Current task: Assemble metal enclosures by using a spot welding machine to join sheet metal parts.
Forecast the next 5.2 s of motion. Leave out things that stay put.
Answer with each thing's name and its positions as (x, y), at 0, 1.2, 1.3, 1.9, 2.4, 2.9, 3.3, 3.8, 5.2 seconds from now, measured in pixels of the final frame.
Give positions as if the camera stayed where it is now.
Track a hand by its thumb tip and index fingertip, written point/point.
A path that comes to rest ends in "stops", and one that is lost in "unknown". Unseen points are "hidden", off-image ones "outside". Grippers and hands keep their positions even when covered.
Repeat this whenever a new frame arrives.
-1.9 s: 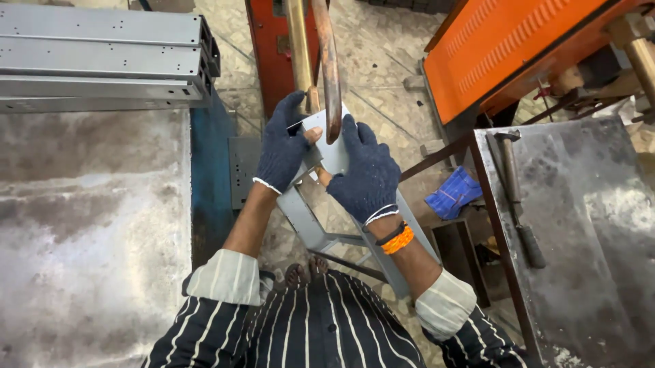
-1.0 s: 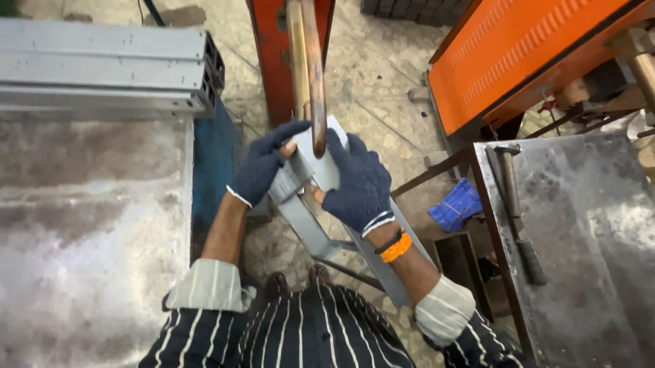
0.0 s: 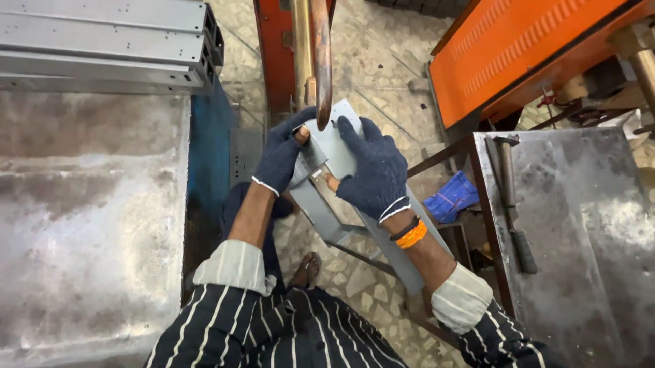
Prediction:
grey sheet metal enclosure frame: (350, 202) (358, 210) (358, 211) (355, 213) (359, 217) (358, 219) (359, 217) (355, 207) (384, 199)
left hand: (310, 127)/(318, 112) (314, 133)/(322, 125) (314, 134)/(323, 126) (318, 155)/(313, 124) (338, 160)/(316, 125) (333, 155)/(318, 127) (332, 158)/(318, 126) (329, 147)/(316, 119) (337, 166)/(308, 137)
right hand: (329, 180)/(341, 120) (331, 184)/(345, 128) (332, 184)/(346, 128) (332, 189)/(347, 130) (334, 192)/(348, 132) (333, 190)/(351, 133) (333, 188)/(350, 131) (328, 174)/(347, 121) (345, 190)/(343, 131)

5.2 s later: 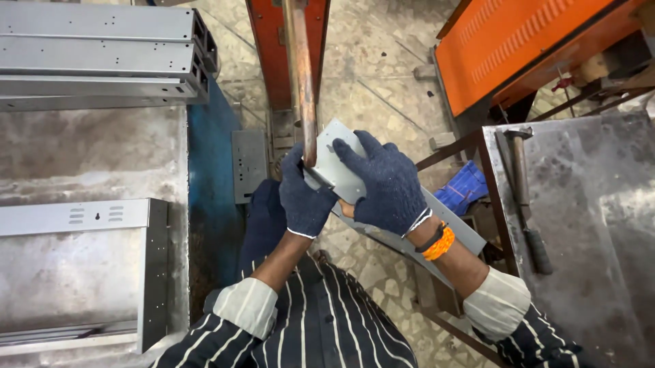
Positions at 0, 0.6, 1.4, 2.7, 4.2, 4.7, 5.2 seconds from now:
grey sheet metal enclosure frame: (384, 210) (385, 209) (352, 229) (447, 275) (337, 228) (340, 262) (304, 289)
small flat metal strip: hidden hidden hidden (323, 202) (208, 139) (315, 195) (300, 195)
left hand: (335, 175)/(303, 147) (339, 173)/(307, 144) (332, 183)/(321, 141) (319, 211)/(322, 220) (194, 162)/(206, 162) (308, 209)/(310, 225) (292, 209)/(300, 223)
right hand: (342, 203)/(336, 143) (344, 198)/(338, 141) (328, 205)/(353, 149) (395, 252)/(408, 202) (406, 240)/(413, 239) (410, 253)/(412, 241) (377, 239)/(366, 220)

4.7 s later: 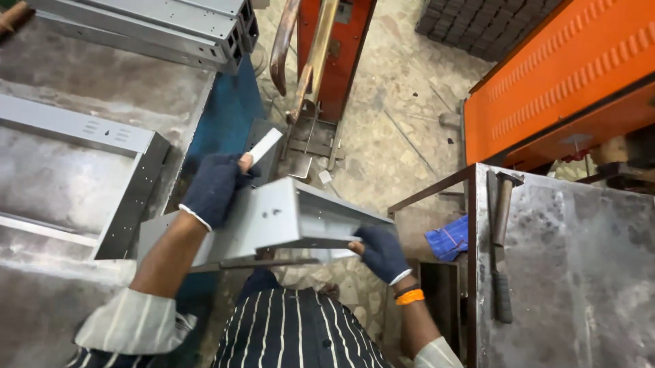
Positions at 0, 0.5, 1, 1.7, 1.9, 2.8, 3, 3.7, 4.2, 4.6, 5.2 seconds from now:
grey sheet metal enclosure frame: (271, 225) (219, 227) (223, 165) (235, 142) (231, 139) (232, 139) (235, 141) (234, 140) (231, 139) (231, 147) (225, 147)
small flat metal strip: (262, 147) (248, 141) (245, 89) (240, 54) (245, 65) (324, 111) (313, 103) (301, 80) hidden hidden hidden
left hand: (250, 155)/(251, 176) (234, 150)/(241, 169) (229, 94)/(237, 118) (230, 64)/(241, 79) (231, 74)/(239, 96) (257, 94)/(254, 66) (254, 94)/(250, 67) (254, 98)/(251, 73) (255, 100)/(250, 76) (252, 101)/(248, 76) (241, 101)/(241, 79)
right hand: (347, 245)/(356, 237) (304, 202)/(304, 187) (257, 164)/(304, 107) (272, 127)/(299, 80) (266, 125)/(296, 72) (329, 121)/(331, 114) (321, 113)/(322, 104) (308, 80)/(299, 78) (272, 106)/(291, 69) (270, 106)/(298, 78) (264, 111)/(290, 82)

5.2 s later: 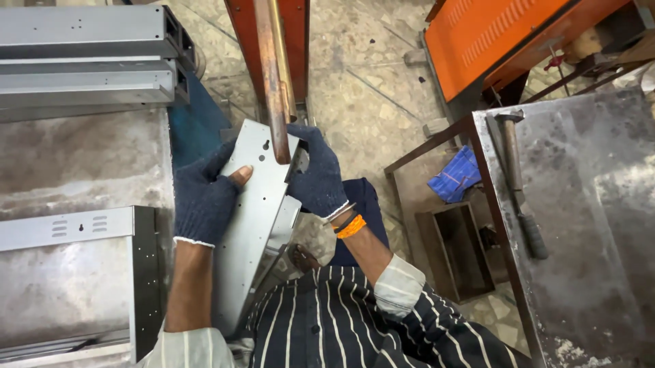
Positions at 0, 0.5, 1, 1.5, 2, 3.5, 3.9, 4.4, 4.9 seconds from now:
grey sheet metal enclosure frame: (252, 225) (250, 231) (251, 232) (250, 233) (248, 229) (242, 221) (243, 215) (244, 220) (221, 222)
left hand: (248, 170)/(235, 144) (250, 178)/(233, 154) (250, 179)/(232, 154) (251, 179)/(233, 153) (249, 177)/(237, 150) (244, 165)/(237, 139) (247, 153)/(243, 130) (251, 160)/(245, 136) (241, 160)/(235, 154)
right hand: (274, 170)/(290, 131) (283, 182)/(292, 134) (297, 151)/(289, 141) (298, 150)/(290, 141) (278, 186)/(290, 138) (281, 179)/(292, 131) (280, 163)/(295, 123) (287, 169)/(296, 127) (275, 197)/(293, 152)

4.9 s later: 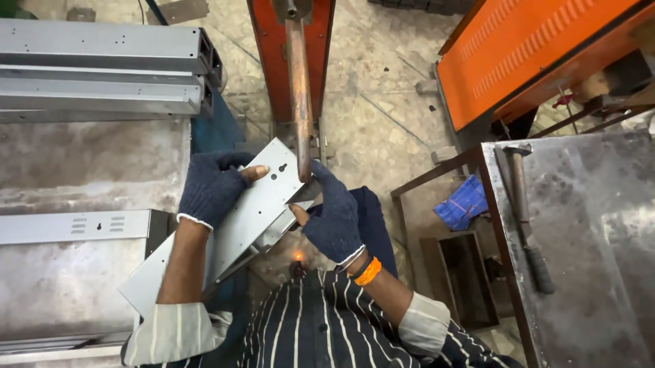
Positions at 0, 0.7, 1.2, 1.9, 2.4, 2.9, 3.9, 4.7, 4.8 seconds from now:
grey sheet metal enclosure frame: (241, 227) (253, 243) (261, 288) (359, 289) (426, 255) (615, 324) outside outside outside
small flat metal strip: hidden hidden hidden hidden hidden (545, 172) (547, 199) (560, 197) (548, 194)
left hand: (264, 170)/(258, 164) (268, 176)/(263, 178) (279, 212)/(274, 226) (441, 265)/(429, 261) (542, 248)/(528, 239) (572, 173)/(566, 169) (569, 196)/(556, 206) (578, 194)/(567, 205) (567, 191)/(557, 201)
right hand: (293, 207)/(313, 166) (329, 187)/(324, 172) (364, 212)/(361, 199) (472, 271)/(464, 267) (474, 326)/(484, 321) (600, 283)/(627, 306) outside outside outside

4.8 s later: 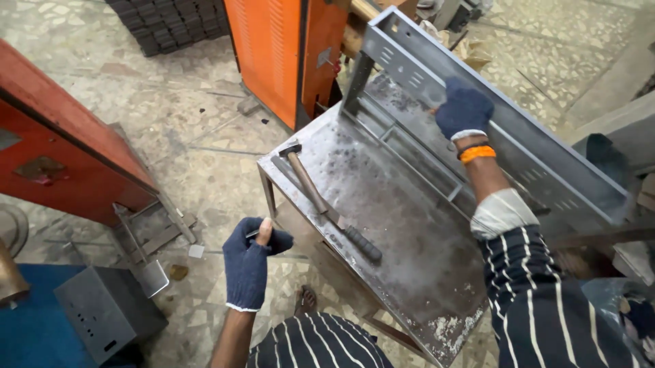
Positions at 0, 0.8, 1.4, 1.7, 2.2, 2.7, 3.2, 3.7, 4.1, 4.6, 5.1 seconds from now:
grey sheet metal enclosure frame: (473, 143) (358, 180) stops
small flat metal strip: (253, 234) (130, 314) hidden hidden hidden (172, 360) hidden hidden hidden hidden hidden
left hand: (266, 221)/(274, 230) (141, 298)/(151, 293) outside outside outside (175, 343)/(173, 354) outside/(174, 365) outside outside outside outside
right hand: (434, 110)/(451, 84) (173, 271)/(174, 267) outside outside (107, 363)/(112, 346) (230, 273)/(217, 286) (164, 337)/(164, 326) outside (29, 361)/(44, 361) outside outside

